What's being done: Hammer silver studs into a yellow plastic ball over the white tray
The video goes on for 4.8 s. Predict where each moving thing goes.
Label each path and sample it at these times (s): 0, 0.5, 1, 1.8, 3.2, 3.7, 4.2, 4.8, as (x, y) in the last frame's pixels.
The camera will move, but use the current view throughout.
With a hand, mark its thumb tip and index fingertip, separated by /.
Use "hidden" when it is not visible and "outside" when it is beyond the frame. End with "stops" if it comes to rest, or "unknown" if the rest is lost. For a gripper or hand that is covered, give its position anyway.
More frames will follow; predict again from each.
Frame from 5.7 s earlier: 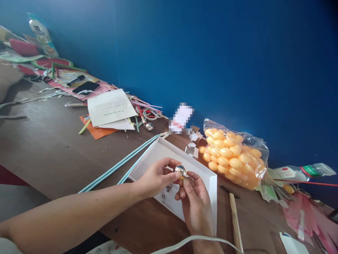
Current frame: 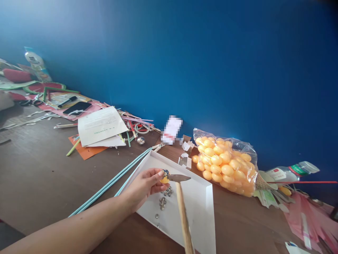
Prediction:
silver-studded yellow ball: (165, 176) (164, 175) (165, 178) (165, 176) (169, 186) stops
left hand: (165, 171)/(165, 174) (163, 170)/(164, 173) (166, 173)/(165, 175) (166, 172)/(165, 174) (172, 182)/(170, 182) (172, 182)/(170, 181) (173, 184)/(170, 181) (173, 185)/(169, 183)

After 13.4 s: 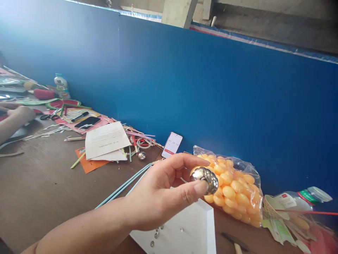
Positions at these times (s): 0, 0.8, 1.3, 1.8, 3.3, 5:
silver-studded yellow ball: (204, 181) (181, 160) (187, 170) (170, 200) (170, 202) (172, 210)
small silver stud: (182, 230) (182, 230) (182, 218) (183, 207) (178, 209) hidden
left hand: (209, 185)/(209, 167) (186, 164)/(186, 153) (193, 175)/(191, 164) (175, 201)/(173, 193) (173, 199)/(175, 196) (177, 209)/(176, 204)

